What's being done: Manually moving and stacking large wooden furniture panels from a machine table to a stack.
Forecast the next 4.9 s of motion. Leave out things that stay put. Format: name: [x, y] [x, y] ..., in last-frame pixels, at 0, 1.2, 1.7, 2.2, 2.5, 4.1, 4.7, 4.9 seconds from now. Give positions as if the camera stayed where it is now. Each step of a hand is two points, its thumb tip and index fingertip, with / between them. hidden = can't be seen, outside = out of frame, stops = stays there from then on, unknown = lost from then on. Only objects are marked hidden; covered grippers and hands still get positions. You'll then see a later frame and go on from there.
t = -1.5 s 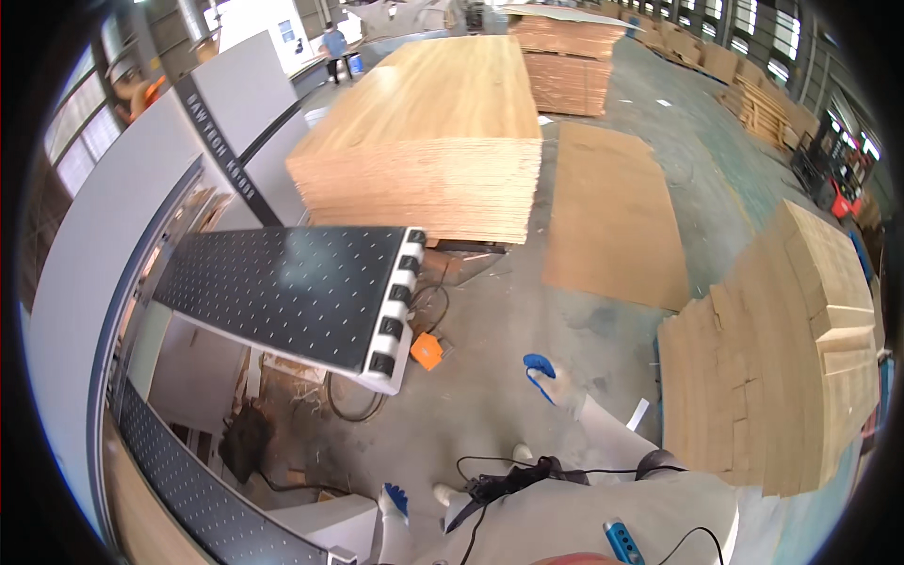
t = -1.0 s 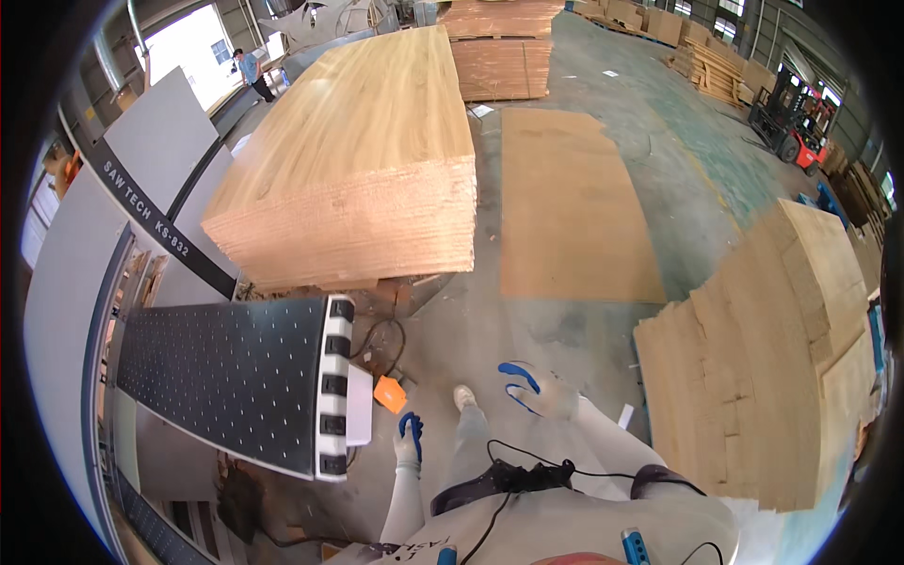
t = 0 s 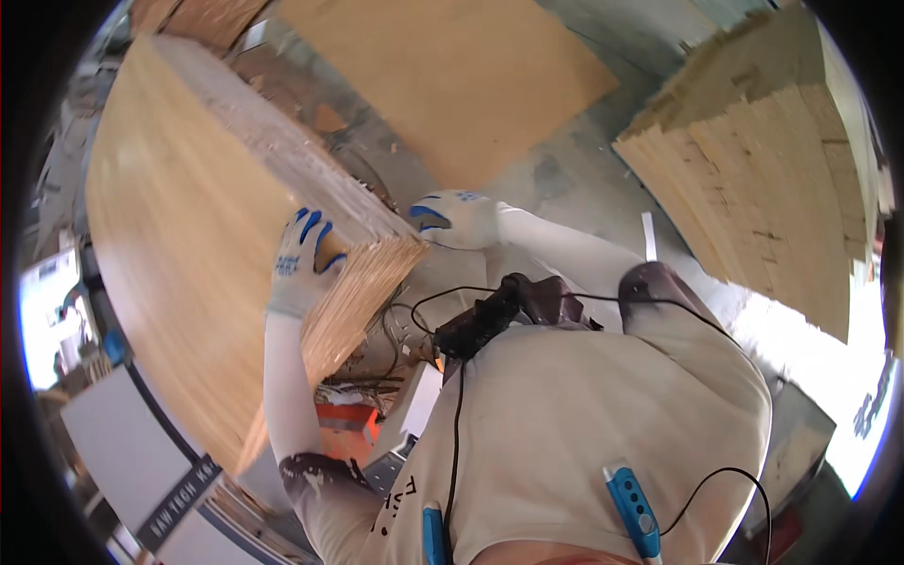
large light wood-grain panel: [177, 233] [215, 342] [238, 370] [233, 325] [247, 356] outside [534, 516] [511, 483]
left hand: [341, 259]/[326, 226] [305, 440]/[311, 436] [313, 406]/[314, 397] [349, 377]/[346, 362] [444, 401]/[441, 383] outside [615, 535]/[607, 542] [609, 531]/[602, 538]
right hand: [429, 236]/[421, 209] [346, 256]/[358, 241] [345, 281]/[346, 268] [335, 261]/[328, 252] [308, 239]/[298, 225] [640, 533]/[646, 529] [662, 511]/[655, 506] [732, 454]/[728, 449]

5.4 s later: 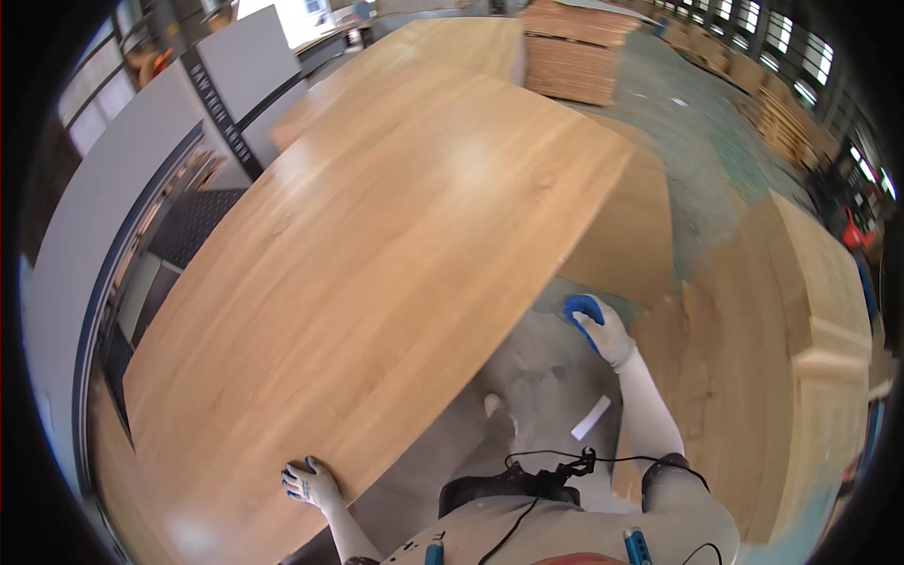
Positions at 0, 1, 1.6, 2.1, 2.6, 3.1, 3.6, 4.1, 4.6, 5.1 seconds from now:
large light wood-grain panel: [374, 268] [391, 214] [341, 292] [267, 374] [236, 415] [235, 425] [227, 493] outside [160, 524] [152, 504]
left hand: [306, 462]/[285, 467] [436, 416]/[436, 423] [373, 442]/[369, 438] [389, 497]/[392, 484] [403, 442]/[398, 434] [334, 392]/[330, 383] [307, 512]/[299, 504] outside outside outside
right hand: [578, 313]/[573, 303] [570, 120]/[571, 117] [559, 137]/[557, 138] [415, 280]/[407, 293] [398, 461]/[380, 470] [327, 230]/[328, 218] [292, 325]/[300, 327] [273, 463]/[272, 458] [187, 441]/[180, 436] [199, 455]/[196, 453]

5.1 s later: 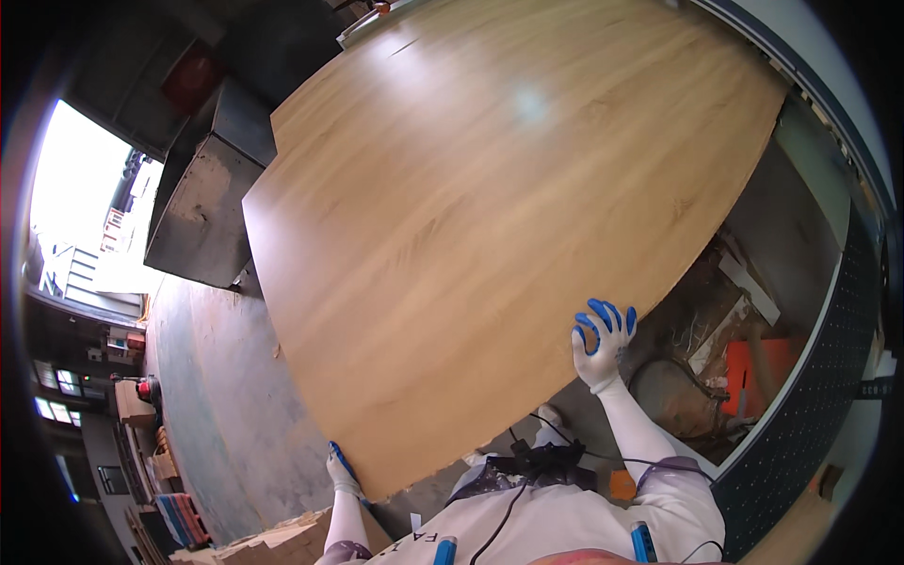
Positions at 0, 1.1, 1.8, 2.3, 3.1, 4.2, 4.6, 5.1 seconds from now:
large light wood-grain panel: [487, 212] [387, 84] [379, 95] [371, 106] [689, 181] stops
left hand: [328, 441]/[341, 435] [320, 266]/[319, 262] [326, 271]/[321, 269] [321, 272]/[336, 261] [576, 508]/[581, 506] outside outside outside
right hand: [577, 330]/[584, 320] [523, 139]/[563, 133] [531, 146]/[565, 144] [501, 164]/[522, 155] outside outside outside outside

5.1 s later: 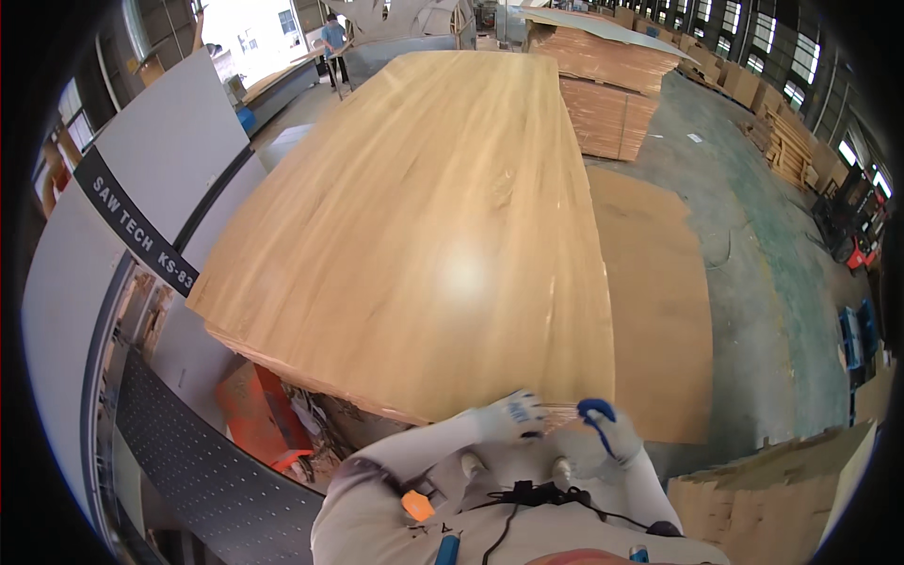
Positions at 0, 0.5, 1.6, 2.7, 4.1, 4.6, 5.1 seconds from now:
large light wood-grain panel: [438, 205] [396, 199] [426, 399] hidden outside outside outside
left hand: [537, 438]/[533, 429] [408, 426]/[422, 424] outside/[527, 559] unknown
right hand: [589, 413]/[583, 408] [445, 410]/[435, 409] [624, 331]/[604, 329] unknown

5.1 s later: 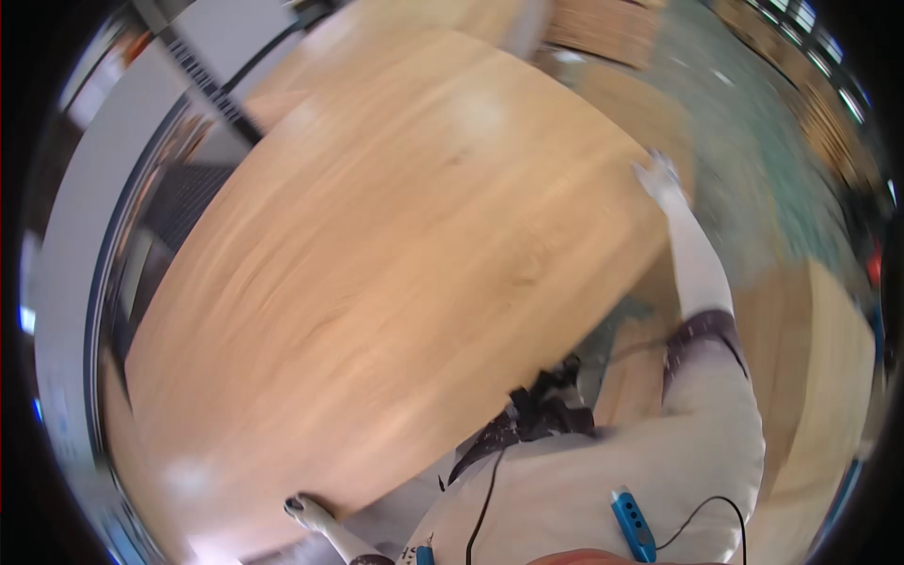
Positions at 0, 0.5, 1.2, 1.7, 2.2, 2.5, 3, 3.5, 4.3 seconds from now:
large light wood-grain panel: [395, 261] [361, 247] [255, 342] [208, 426] [189, 346] [216, 386] [216, 417] [222, 547] [177, 510]
left hand: [295, 496]/[286, 502] [397, 462]/[395, 447] [251, 480]/[257, 466] [408, 491]/[410, 481] [323, 437]/[325, 413] [311, 424]/[312, 406] [296, 486]/[293, 466] outside outside
right hand: [635, 163]/[653, 148] [638, 152]/[647, 160] [514, 231]/[517, 232] [343, 503]/[353, 500] [274, 252]/[274, 236] [302, 194]/[305, 177] [285, 209]/[299, 221] [296, 490]/[309, 485] [205, 433]/[198, 427]

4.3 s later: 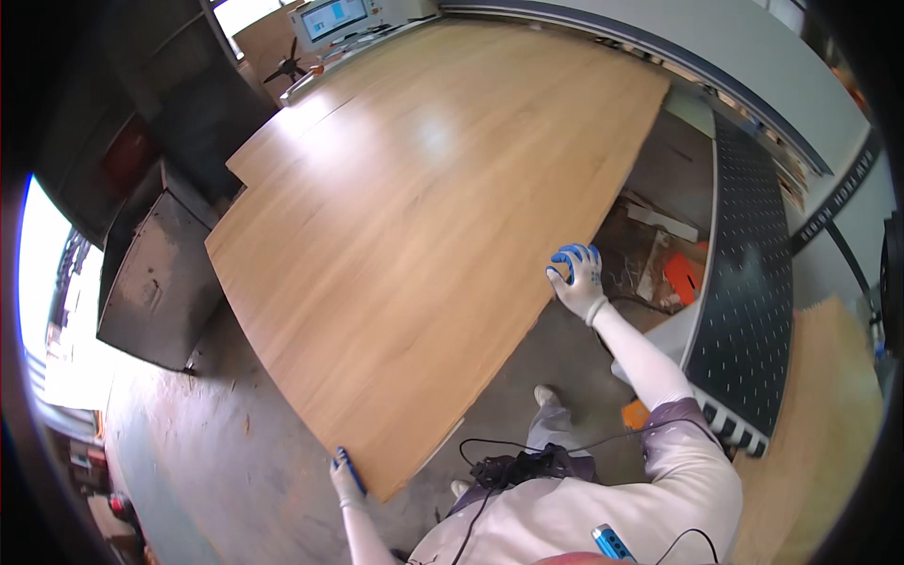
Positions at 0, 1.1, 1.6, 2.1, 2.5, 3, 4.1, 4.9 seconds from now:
large light wood-grain panel: [431, 205] [423, 91] [366, 99] [365, 108] [355, 74] [435, 91] stops
large light wood-grain panel: [833, 417] [833, 417] [833, 417] [833, 417] [833, 417] [833, 417] hidden [842, 476]
left hand: [338, 448]/[345, 445] [305, 334]/[312, 334] [302, 257]/[291, 258] [304, 251]/[301, 252] [295, 255]/[306, 248] [403, 323]/[407, 335] outside outside
right hand: [553, 273]/[562, 261] [486, 135]/[490, 131] [442, 135]/[464, 125] [449, 132]/[466, 121] [498, 204]/[514, 190] [675, 399]/[688, 388] outside outside

